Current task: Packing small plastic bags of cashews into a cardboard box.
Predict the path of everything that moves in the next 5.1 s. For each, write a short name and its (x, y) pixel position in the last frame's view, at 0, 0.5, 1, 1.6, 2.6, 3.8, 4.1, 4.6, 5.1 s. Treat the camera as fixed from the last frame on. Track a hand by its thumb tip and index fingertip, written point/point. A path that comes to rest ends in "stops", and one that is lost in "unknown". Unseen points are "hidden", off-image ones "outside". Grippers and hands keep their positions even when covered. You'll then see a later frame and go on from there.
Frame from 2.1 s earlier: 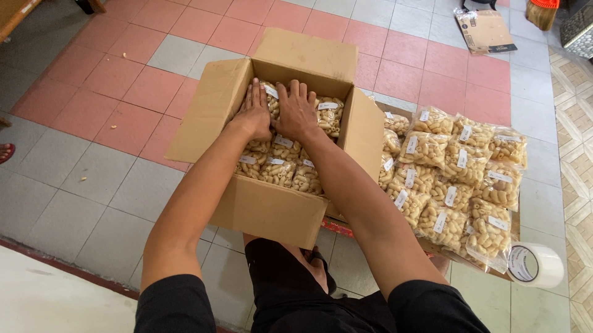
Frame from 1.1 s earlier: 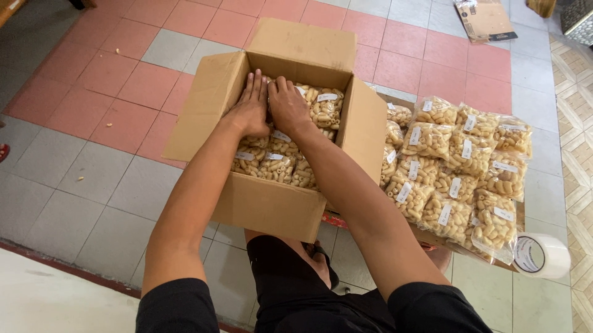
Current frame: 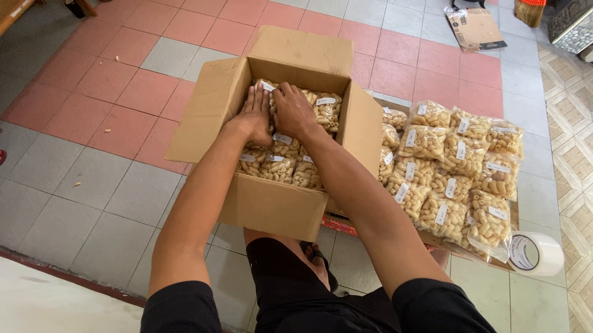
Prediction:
clear bag of cashews with white label: (470, 127) (470, 127) (470, 127) (470, 127) (470, 127) (470, 127) (471, 128) (469, 128) (493, 115)
left hand: (271, 144)/(265, 93) (272, 144)/(265, 94) (271, 143)/(264, 93) (271, 144)/(265, 94) (357, 107)/(365, 84) (419, 136)/(427, 130) (419, 136)/(427, 130) (413, 136)/(420, 132) (416, 136)/(422, 134)
right hand: (277, 115)/(275, 96) (278, 115)/(276, 97) (277, 115)/(278, 89) (277, 115)/(279, 95) (382, 108)/(392, 81) (466, 129)/(489, 113) (466, 133)/(486, 110) (464, 136)/(466, 111) (496, 128)/(505, 105)

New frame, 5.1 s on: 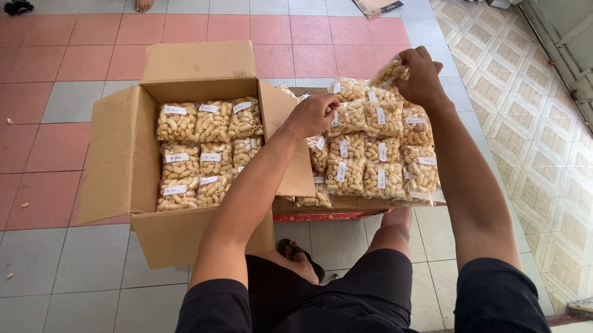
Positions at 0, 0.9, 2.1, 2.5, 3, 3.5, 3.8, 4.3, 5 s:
clear bag of cashews with white label: (391, 73) (345, 124) (347, 123) (349, 119) (353, 116) (358, 111) (358, 111) (359, 114) (348, 96)
left hand: (333, 112)/(338, 109) (338, 99)/(338, 103) (340, 105)/(335, 85) (331, 104)/(330, 101) (331, 95)/(332, 98) (347, 128)/(347, 110) (348, 130)/(350, 112) (349, 133)/(357, 112) (342, 105)/(326, 75)
right hand: (398, 83)/(398, 62) (367, 106)/(369, 103) (365, 109)/(368, 104) (369, 109)/(372, 104) (374, 106)/(376, 101) (385, 98)/(385, 93) (379, 102)/(391, 88) (351, 129)/(353, 101) (340, 109)/(357, 100)

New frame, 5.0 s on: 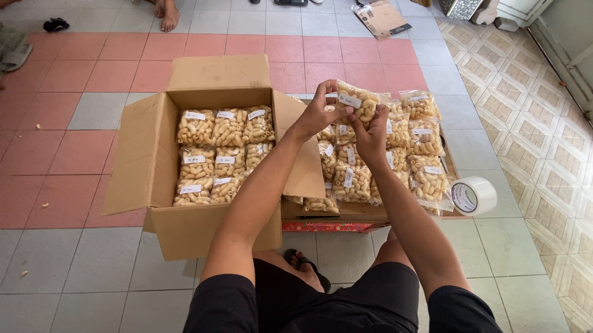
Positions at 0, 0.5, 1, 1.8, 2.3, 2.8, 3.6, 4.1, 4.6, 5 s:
clear bag of cashews with white label: (358, 102) (358, 95) (357, 94) (357, 96) (355, 96) (354, 97) (352, 98) (358, 91) (297, 82) (232, 110)
left hand: (352, 111)/(337, 84) (350, 117)/(339, 84) (351, 118)/(339, 83) (350, 120)/(340, 85) (350, 119)/(339, 85) (349, 119)/(338, 86) (343, 108)/(333, 81) (344, 99)/(336, 62) (288, 94)/(273, 58) (225, 122)/(208, 95)
right hand: (350, 115)/(366, 107) (355, 102)/(368, 91) (354, 102)/(369, 91) (355, 104)/(370, 92) (353, 104)/(368, 93) (352, 105)/(368, 92) (347, 107)/(362, 97) (354, 103)/(370, 102) (299, 94)/(312, 63) (243, 120)/(247, 94)

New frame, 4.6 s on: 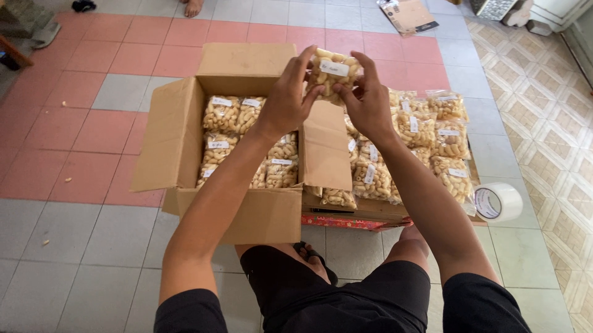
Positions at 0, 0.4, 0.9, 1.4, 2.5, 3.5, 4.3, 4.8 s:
clear bag of cashews with white label: (335, 73) (265, 98) (276, 141) (274, 139) (280, 139) hidden (280, 143) (280, 143)
clear bag of cashews with white label: (416, 129) (416, 129) (416, 129) (416, 129) (416, 129) (416, 129) (420, 124) (434, 99)
left hand: (324, 85)/(314, 47) (256, 109)/(242, 81) (269, 158)/(262, 129) (266, 152)/(266, 125) (289, 114)/(287, 114) (341, 106)/(343, 106) (362, 126)/(363, 127) (373, 127)/(372, 129)
right hand: (335, 86)/(352, 54) (273, 109)/(278, 83) (281, 145)/(293, 133) (280, 145)/(275, 133) (283, 156)/(286, 155) (346, 120)/(341, 106) (417, 144)/(407, 110) (420, 117)/(450, 81)

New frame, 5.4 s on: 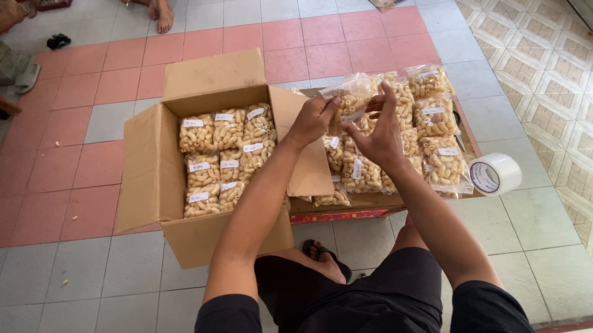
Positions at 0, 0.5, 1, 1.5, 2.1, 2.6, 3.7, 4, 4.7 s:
clear bag of cashews with white label: (351, 100) (349, 124) (352, 126) (361, 113) (356, 117) (357, 112) (319, 73) (242, 88) (215, 146)
left hand: (339, 99)/(338, 112) (344, 107)/(347, 105) (347, 113)/(344, 93) (361, 138)/(353, 112) (356, 139)/(355, 117) (353, 130)/(354, 103) (321, 79)/(295, 45) (244, 93)/(217, 68) (217, 145)/(196, 135)
right hand: (343, 123)/(386, 82) (363, 115)/(389, 85) (357, 119)/(380, 87) (370, 106)/(397, 86) (344, 130)/(348, 102) (348, 127)/(369, 95) (321, 84)/(346, 51) (251, 97)/(259, 66) (220, 154)/(221, 129)

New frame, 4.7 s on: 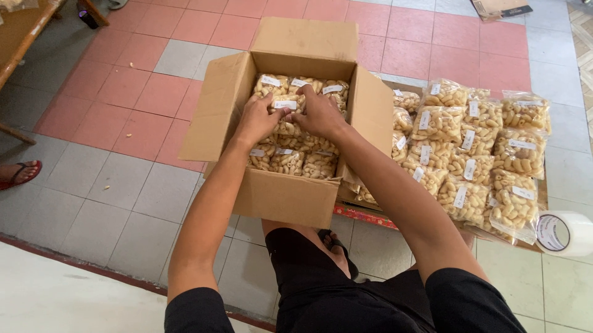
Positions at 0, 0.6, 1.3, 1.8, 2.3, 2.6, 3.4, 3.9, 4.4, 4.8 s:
clear bag of cashews with white label: (287, 111) (289, 125) (290, 125) (288, 130) stops
left hand: (288, 111)/(270, 94) (295, 125)/(274, 113) (294, 138)/(284, 112) (282, 126)/(285, 115) (282, 127)/(283, 117) (283, 121)/(278, 122) (288, 117)/(280, 124) stops
right hand: (289, 120)/(298, 96) (292, 129)/(302, 114) (296, 149)/(288, 115) (297, 151)/(291, 117) stops

